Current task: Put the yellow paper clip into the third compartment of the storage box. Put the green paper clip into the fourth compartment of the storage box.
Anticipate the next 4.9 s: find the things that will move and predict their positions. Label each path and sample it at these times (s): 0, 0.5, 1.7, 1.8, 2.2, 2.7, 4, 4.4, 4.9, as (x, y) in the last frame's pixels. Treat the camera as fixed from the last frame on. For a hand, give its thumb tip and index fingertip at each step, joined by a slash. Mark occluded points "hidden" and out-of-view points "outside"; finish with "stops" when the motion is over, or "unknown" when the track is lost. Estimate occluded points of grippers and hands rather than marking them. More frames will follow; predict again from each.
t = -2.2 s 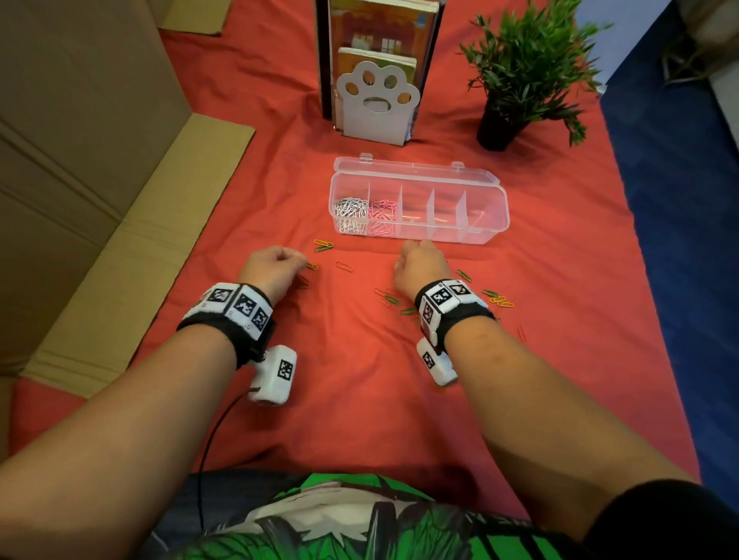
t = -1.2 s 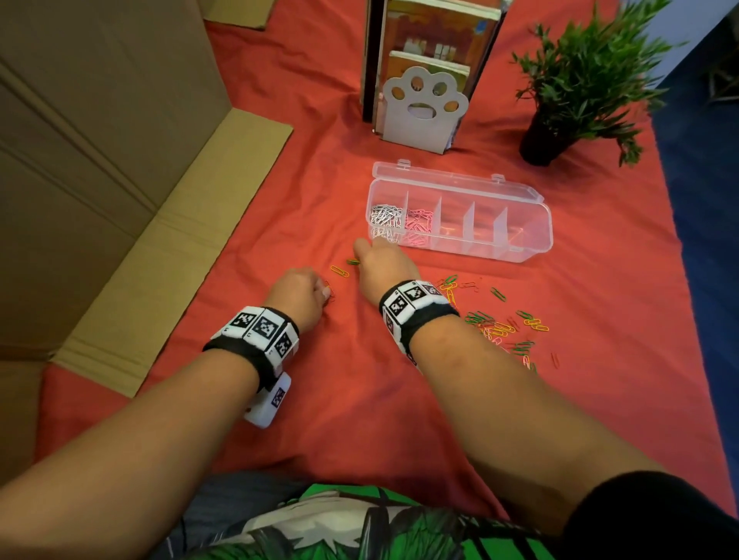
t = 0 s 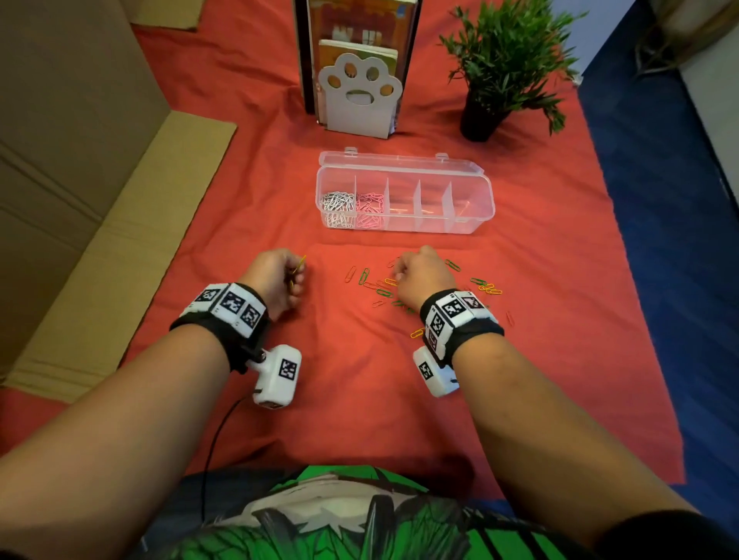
yellow paper clips: (300, 263) (324, 301) (410, 206) (410, 206) hidden hidden hidden hidden hidden
left hand: (301, 267)/(303, 273) (335, 282)/(343, 275) (368, 236)/(375, 221) (352, 255)/(355, 240) (367, 291)/(376, 284) (431, 322)/(439, 305) (417, 308)/(421, 307) (443, 308)/(449, 314) (434, 307)/(434, 315)
right hand: (403, 275)/(397, 276) (406, 276)/(401, 271) (449, 195)/(434, 182) (426, 183)/(408, 172) (472, 230)/(458, 219) (483, 320)/(473, 320) (470, 328)/(466, 312) (471, 332)/(468, 312) (479, 305)/(478, 297)

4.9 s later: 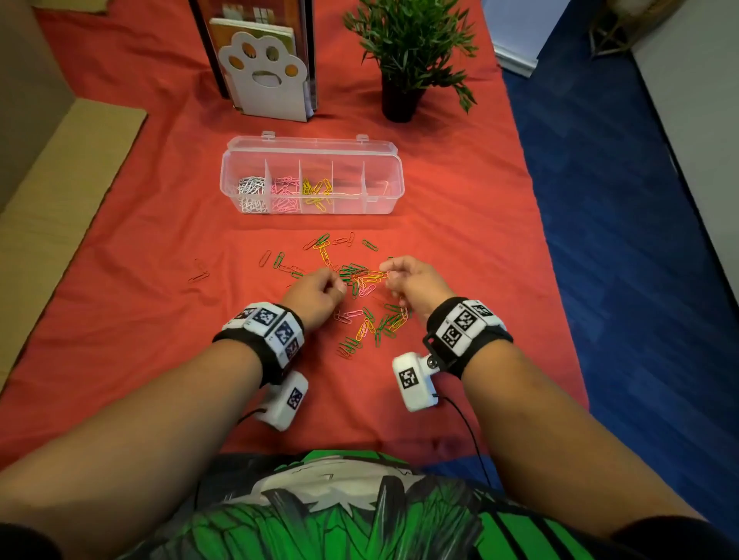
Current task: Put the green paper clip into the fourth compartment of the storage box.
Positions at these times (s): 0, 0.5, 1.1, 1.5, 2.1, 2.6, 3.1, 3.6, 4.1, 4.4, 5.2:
bunch of pink paper clips: hidden hidden hidden hidden hidden (429, 286) (427, 291) (424, 296) (421, 301) (407, 306) (372, 318)
left hand: (344, 286)/(343, 293) (348, 298)/(352, 297) (344, 290)/(341, 298) (339, 265)/(340, 281) (348, 307)/(349, 296) (361, 281)/(356, 283) (346, 289)/(354, 280) (356, 282)/(354, 292) (356, 272)/(352, 289) (361, 332)/(350, 322) (340, 330)/(337, 317)
right hand: (389, 282)/(383, 274) (372, 299)/(355, 287) (397, 284)/(388, 285) (376, 300)/(373, 290) (383, 297)/(384, 287) (431, 286)/(420, 279) (419, 300)/(424, 303) (413, 292)/(417, 292) (412, 286)/(405, 286) (379, 319)/(366, 323) (372, 318)/(381, 320)

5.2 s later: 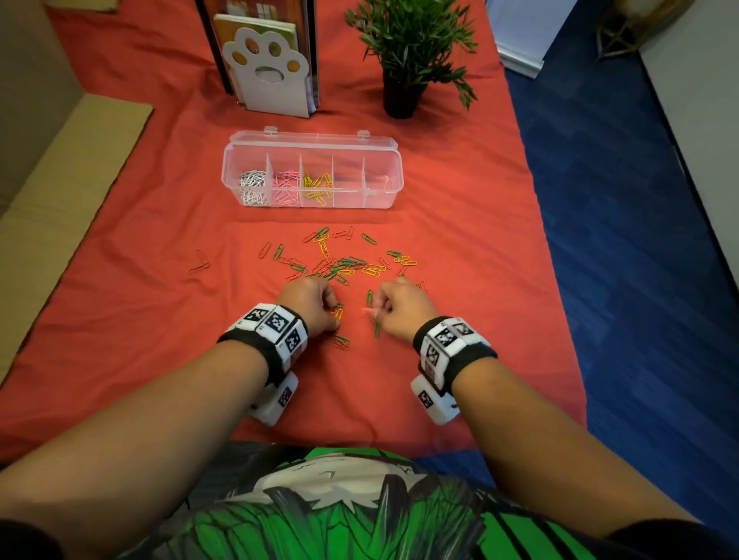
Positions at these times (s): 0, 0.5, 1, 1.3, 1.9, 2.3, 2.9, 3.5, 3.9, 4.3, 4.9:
bunch of pink paper clips: (369, 311) (422, 255) (367, 223) (336, 187) hidden hidden hidden hidden hidden hidden hidden
left hand: (338, 322)/(334, 308) (318, 267)/(326, 261) (265, 147)/(269, 146) (253, 162)/(247, 149) (232, 249)/(238, 245) (273, 241)/(275, 235) (274, 250)/(268, 247) (274, 245)/(277, 243) (286, 243)/(291, 242) (300, 272)/(300, 264) (289, 256)/(293, 249)
right hand: (370, 310)/(378, 312) (418, 237)/(413, 237) (374, 231)/(358, 216) (348, 189)/(323, 181) (297, 169)/(277, 163) (354, 265)/(349, 267) (332, 236)/(323, 228) (348, 251)/(351, 248) (361, 254)/(356, 245) (364, 254)/(361, 255) (359, 253)/(352, 248)

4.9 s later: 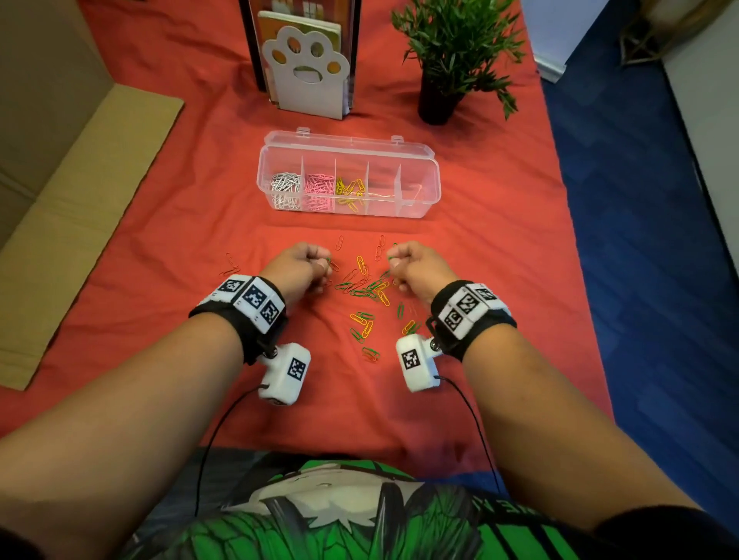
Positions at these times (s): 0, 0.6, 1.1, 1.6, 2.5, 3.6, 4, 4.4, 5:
bunch of green paper clips: hidden hidden hidden hidden hidden (337, 290) (343, 290) (349, 289) (358, 289)
left hand: (322, 265)/(329, 259) (334, 279)/(354, 279) (345, 286)/(344, 280) (333, 271)/(338, 267) (349, 295)/(348, 292) (335, 279)/(352, 281) (363, 312)/(362, 310) (343, 310)/(355, 300) (356, 297)/(355, 297)
right hand: (393, 264)/(388, 260) (416, 270)/(396, 260) (400, 258)/(405, 247) (403, 261)/(400, 249) (388, 302)/(381, 291) (392, 294)/(385, 279) (403, 270)/(400, 269) (371, 294)/(376, 279) (411, 283)/(412, 284)

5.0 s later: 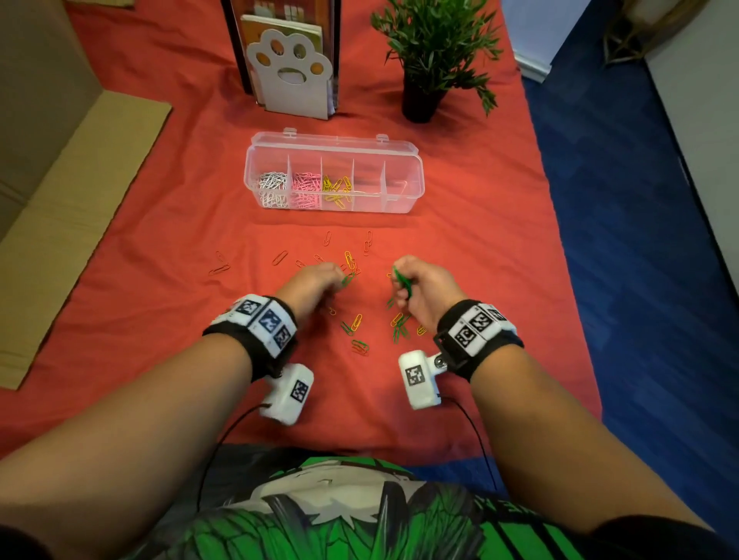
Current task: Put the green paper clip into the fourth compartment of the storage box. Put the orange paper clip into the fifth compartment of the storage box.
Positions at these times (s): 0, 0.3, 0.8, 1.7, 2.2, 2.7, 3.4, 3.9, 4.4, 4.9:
bunch of green paper clips: (345, 281) (333, 285) (331, 292) (328, 305) hidden hidden (353, 236) (371, 178) (371, 178) hidden
bunch of green paper clips: (403, 281) (424, 296) (423, 295) (422, 295) hidden hidden (427, 269) (433, 275) (400, 158) (369, 183)
left hand: (342, 288)/(342, 288) (333, 274)/(353, 273) (344, 329)/(347, 321) (333, 296)/(336, 300) (370, 341)/(356, 338) (363, 346)/(362, 334) (358, 218)/(366, 205) (357, 160)/(353, 151) (314, 233)/(318, 226) (328, 301)/(338, 291)
right hand: (397, 274)/(397, 274) (406, 277)/(404, 280) (399, 301)/(389, 285) (413, 281)/(414, 290) (397, 329)/(414, 322) (404, 330)/(406, 322) (426, 260)/(417, 245) (437, 277)/(423, 260) (396, 161)/(374, 156) (376, 261)/(371, 257)

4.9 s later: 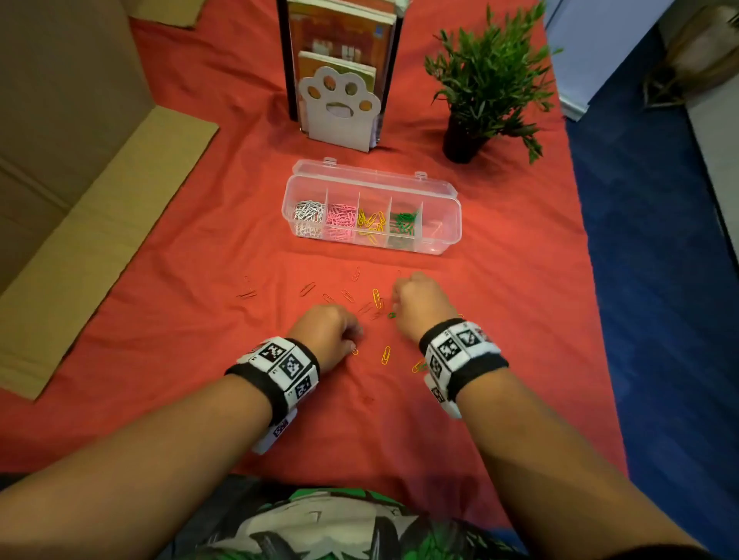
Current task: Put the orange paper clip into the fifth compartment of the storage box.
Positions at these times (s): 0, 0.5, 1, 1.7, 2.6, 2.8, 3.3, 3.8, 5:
bunch of yellow paper clips: hidden hidden hidden hidden hidden hidden hidden (480, 322) (479, 339)
left hand: (352, 342)/(363, 331) (352, 334)/(365, 331) (355, 291)/(365, 290) (378, 296)/(375, 298) (373, 310)/(377, 307) (389, 300)/(387, 290) (385, 298)/(387, 292) (394, 320)/(393, 331) (397, 351)/(395, 356)
right hand: (404, 304)/(399, 298) (410, 266)/(405, 264) (437, 305)/(430, 309) (444, 355)/(432, 355) (426, 337)/(427, 337) (438, 316)/(441, 312) (437, 311)/(435, 311) (472, 302)/(471, 306) (463, 319)/(463, 319)

